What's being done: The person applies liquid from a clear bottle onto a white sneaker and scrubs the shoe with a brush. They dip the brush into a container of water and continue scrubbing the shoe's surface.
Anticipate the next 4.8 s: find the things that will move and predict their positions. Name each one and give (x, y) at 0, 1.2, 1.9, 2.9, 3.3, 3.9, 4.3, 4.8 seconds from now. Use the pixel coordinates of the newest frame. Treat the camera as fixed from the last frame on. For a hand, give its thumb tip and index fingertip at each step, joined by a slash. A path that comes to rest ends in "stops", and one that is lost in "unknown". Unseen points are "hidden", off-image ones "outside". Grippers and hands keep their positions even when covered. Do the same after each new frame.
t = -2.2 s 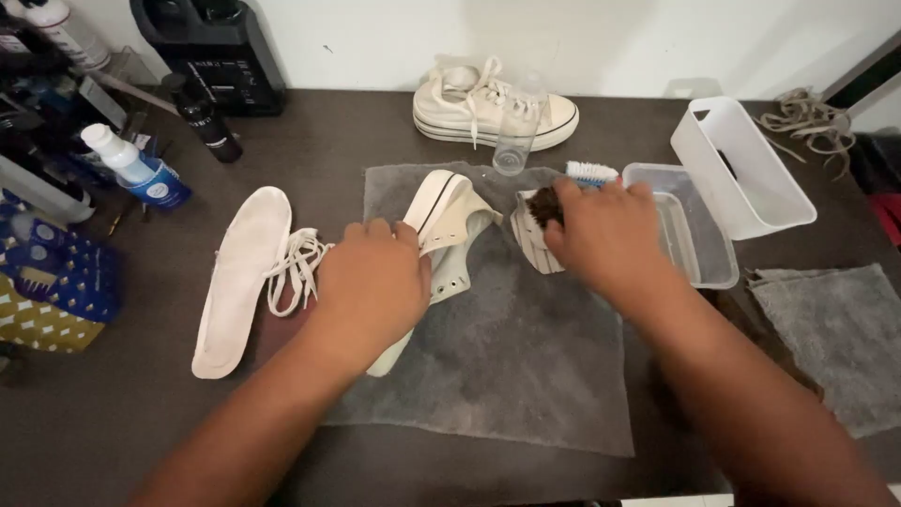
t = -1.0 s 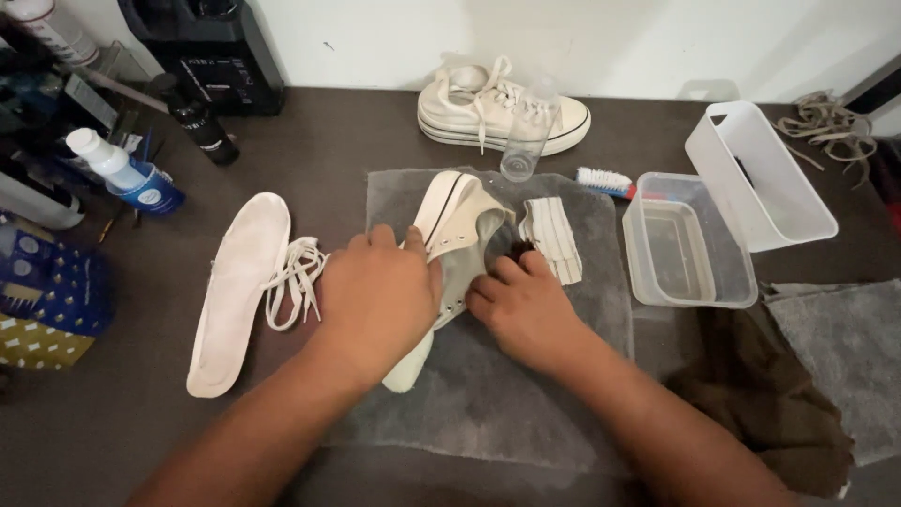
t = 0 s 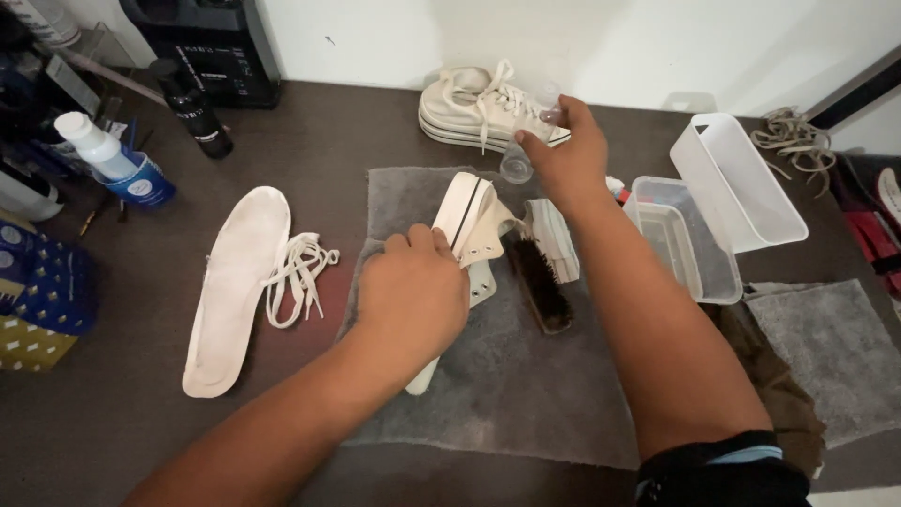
clear plastic bottle: (528, 141) (580, 183) stops
unlaced white sneaker: (459, 265) (475, 264) stops
left hand: (442, 269)/(431, 259) (474, 273)/(442, 237) stops
right hand: (522, 134)/(555, 102) (562, 217)/(567, 182) (565, 216)/(563, 189) (562, 217)/(552, 200) (562, 218)/(552, 200) (568, 219)/(561, 201) stops

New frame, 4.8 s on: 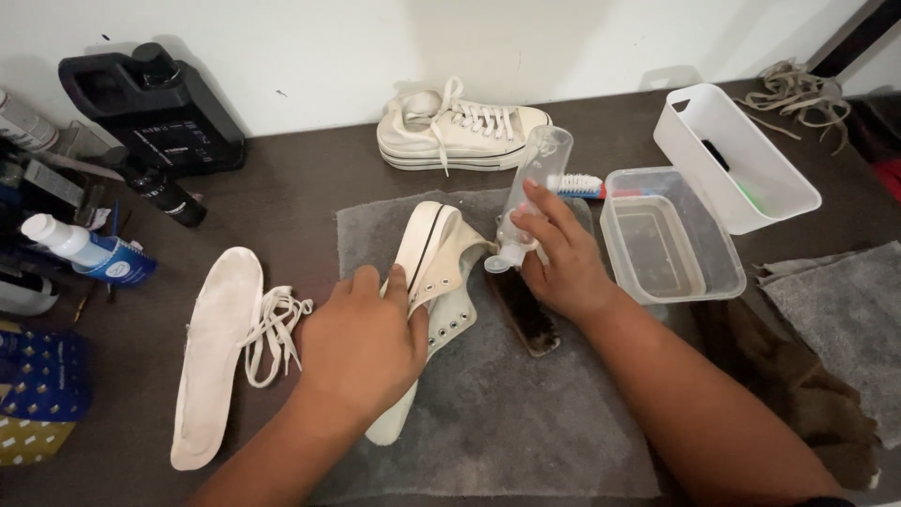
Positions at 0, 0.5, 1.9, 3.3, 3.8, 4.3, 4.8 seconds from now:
wooden brush with dark bristles: (525, 308) (525, 308) hidden (518, 307) (707, 260) (795, 211) (683, 233)
clear plastic bottle: (534, 193) (531, 196) (505, 154) (497, 153) stops
right hand: (524, 237)/(514, 216) (525, 234)/(519, 207) (495, 163)/(534, 123) (520, 339)/(543, 300) (658, 314)/(692, 263) (788, 251)/(820, 214) (685, 260)/(692, 232)

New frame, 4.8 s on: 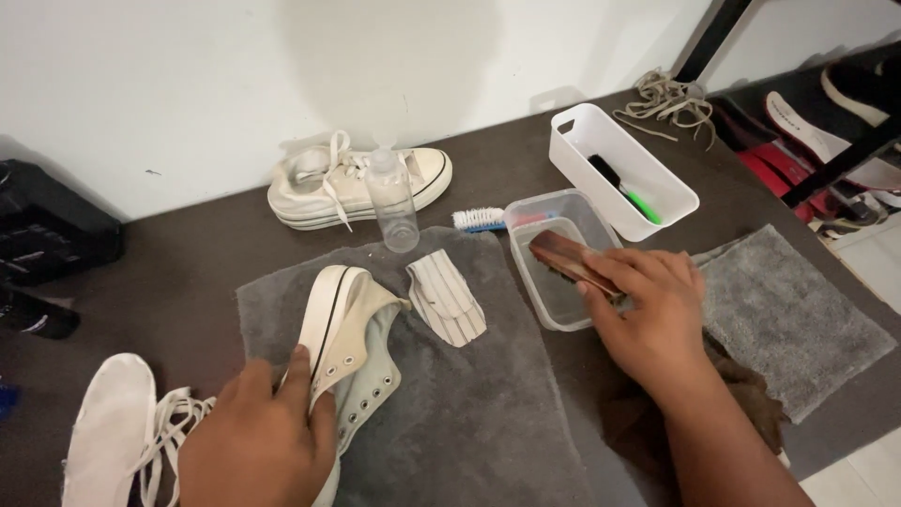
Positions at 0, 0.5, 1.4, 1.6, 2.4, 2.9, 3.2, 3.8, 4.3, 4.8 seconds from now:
right hand: (587, 284)/(587, 256) (578, 290)/(577, 265) stops

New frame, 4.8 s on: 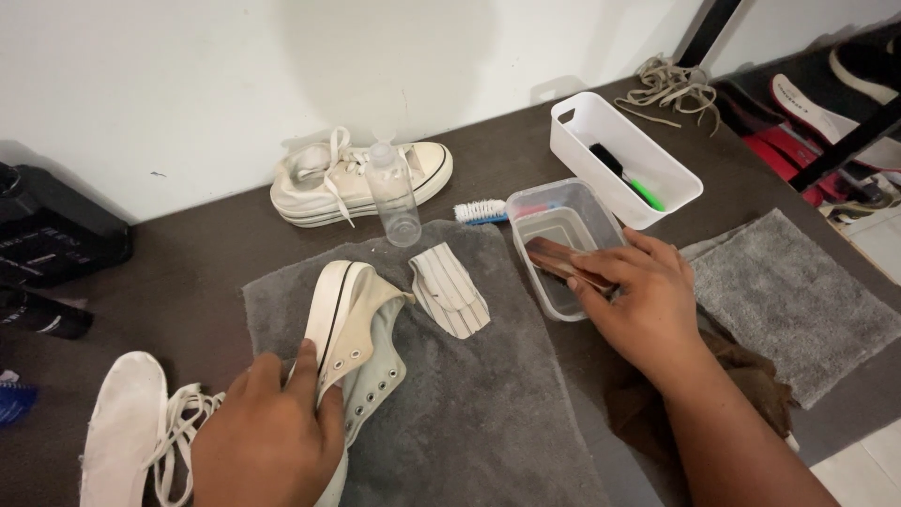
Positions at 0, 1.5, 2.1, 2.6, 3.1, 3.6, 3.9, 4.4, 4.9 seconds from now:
wooden brush with dark bristles: (567, 263) (593, 235) (593, 235) (589, 238) (587, 240) (595, 247) (594, 248) (599, 244) (593, 252)
right hand: (576, 284)/(577, 262) (613, 254)/(616, 234) (610, 255)/(614, 238) (609, 257)/(612, 241) (608, 258)/(609, 241) (608, 261)/(626, 229) (607, 260)/(626, 227) (620, 259)/(633, 228) (607, 264)/(627, 237)

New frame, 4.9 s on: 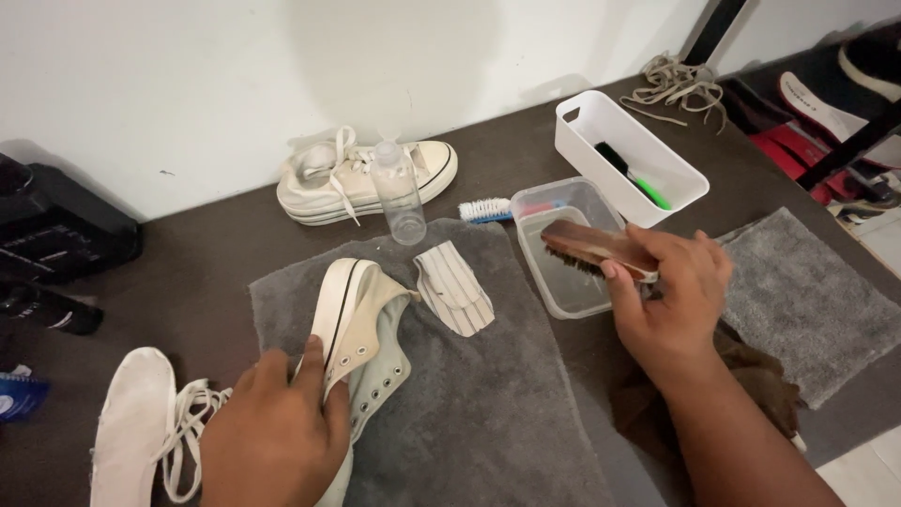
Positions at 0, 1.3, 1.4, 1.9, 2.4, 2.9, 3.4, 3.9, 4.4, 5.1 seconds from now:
wooden brush with dark bristles: (597, 251) (616, 239) (603, 240) (624, 239) (627, 239) (603, 239) (602, 242) (604, 242) (603, 241) (475, 363)
right hand: (611, 262)/(632, 236) (636, 260)/(652, 243) (618, 255)/(626, 232) (653, 260)/(660, 244) (654, 265)/(663, 250) (623, 255)/(631, 239) (618, 252)/(626, 237) (619, 250)/(627, 233) (621, 250)/(627, 234) (510, 400)/(510, 362)

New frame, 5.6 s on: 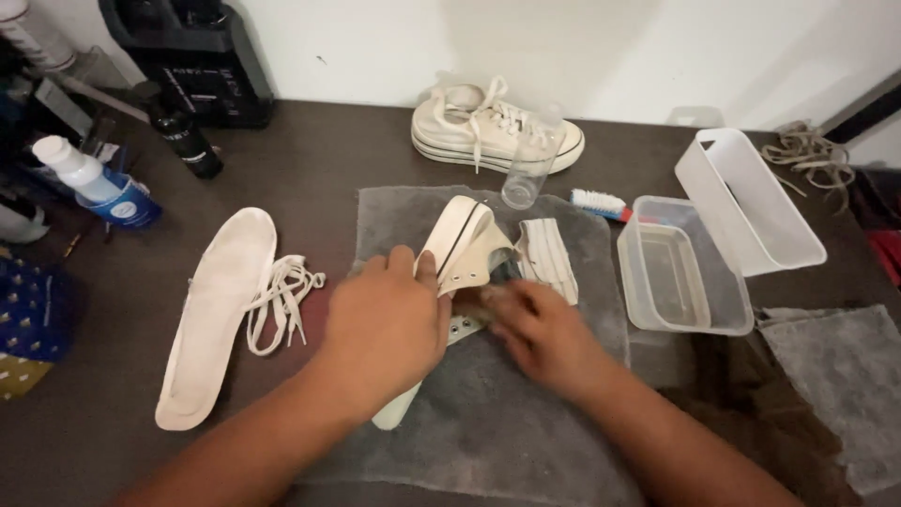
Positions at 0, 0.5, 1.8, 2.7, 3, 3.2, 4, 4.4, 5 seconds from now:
wooden brush with dark bristles: (483, 301) (488, 300) (512, 290) (471, 350) (476, 336) (513, 284) (482, 330) (477, 345) (472, 338)
right hand: (489, 325)/(491, 304) (503, 316)/(489, 287) (508, 313)/(500, 288) (468, 381)/(447, 347) (480, 363)/(470, 347) (513, 308)/(510, 276) (490, 365)/(502, 356) (486, 365)/(469, 328) (484, 375)/(471, 359)

